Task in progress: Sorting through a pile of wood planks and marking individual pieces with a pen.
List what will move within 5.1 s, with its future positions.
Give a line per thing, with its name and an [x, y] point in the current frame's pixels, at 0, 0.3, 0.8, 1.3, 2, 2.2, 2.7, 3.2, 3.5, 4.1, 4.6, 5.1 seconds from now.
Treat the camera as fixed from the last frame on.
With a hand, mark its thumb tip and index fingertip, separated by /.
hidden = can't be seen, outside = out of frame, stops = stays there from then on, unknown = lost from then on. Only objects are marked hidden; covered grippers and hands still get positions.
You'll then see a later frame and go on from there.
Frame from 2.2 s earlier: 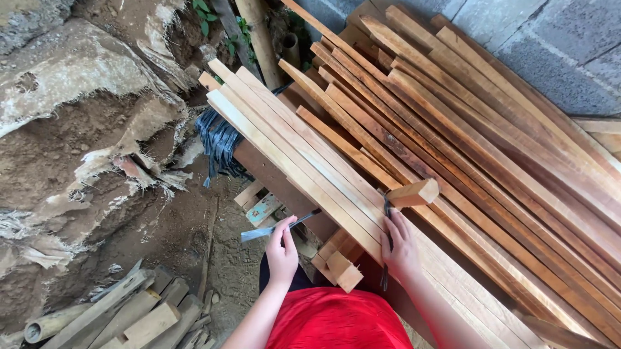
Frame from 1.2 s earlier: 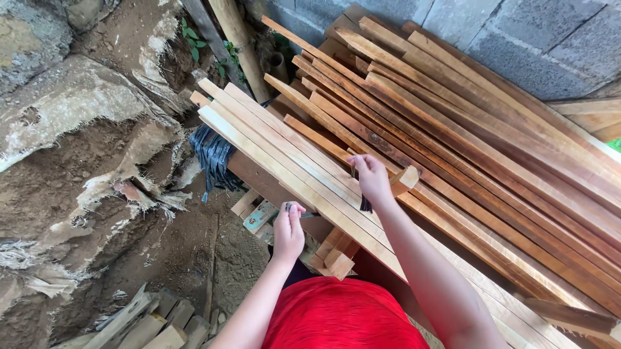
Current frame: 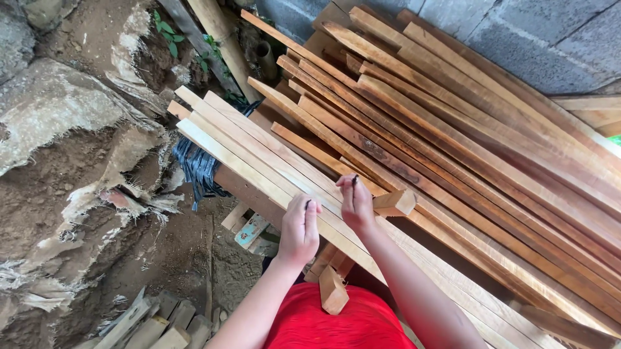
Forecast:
dark plastic tying strap: [351, 186] [328, 189] [335, 181] [337, 179] [360, 157] [361, 158] [360, 161] [351, 148] [325, 159] [322, 177] [333, 171] [320, 189]
left hand: [313, 202]/[317, 211] [318, 193]/[324, 195] [329, 186]/[334, 187] [336, 184]/[343, 186] [309, 211]/[314, 207] [298, 225]/[303, 221] [291, 229]/[296, 224] [300, 234]/[305, 229] [315, 208]/[320, 204] [324, 194]/[327, 196] [339, 208]/[337, 205] [346, 166]/[340, 167]
right hand: [347, 179]/[340, 182] [333, 180]/[332, 188] [343, 170]/[326, 164] [341, 194]/[336, 185] [359, 160]/[352, 160] [361, 160]/[353, 161] [359, 165]/[352, 167] [352, 149]/[344, 151] [328, 165]/[321, 167] [326, 198]/[322, 186] [334, 182]/[329, 179] [333, 191]/[326, 188]

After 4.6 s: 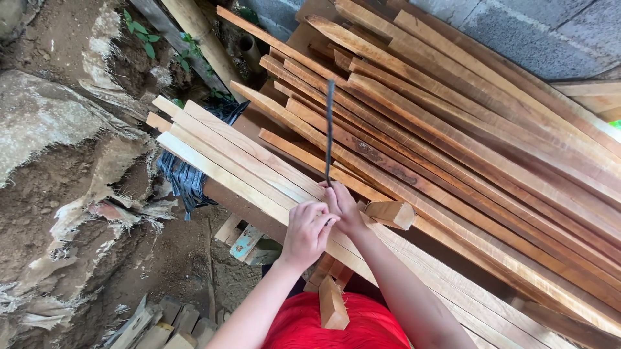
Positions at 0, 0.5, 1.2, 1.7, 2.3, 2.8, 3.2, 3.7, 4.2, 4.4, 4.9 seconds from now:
dark plastic tying strap: [328, 179] [316, 197] [327, 194] [322, 200] [318, 206] [323, 200] [328, 197] [322, 197] [321, 191] [323, 187] [330, 179]
left hand: [334, 221]/[333, 218] [341, 173]/[336, 173] [327, 201]/[319, 204] [329, 207]/[321, 211] [321, 202]/[318, 202] [331, 187]/[324, 189] [321, 204]/[317, 214] [319, 204]/[315, 215] [322, 185]/[322, 194] [317, 189]/[313, 193] [322, 188]/[317, 191]
right hand: [330, 189]/[324, 185] [329, 197]/[322, 195] [330, 188]/[327, 189] [328, 205]/[325, 195] [329, 205]/[324, 198] [333, 187]/[329, 181] [337, 181]/[334, 187] [327, 178]/[330, 185] [323, 188]/[330, 188] [328, 175]/[326, 187] [335, 167]/[327, 177]

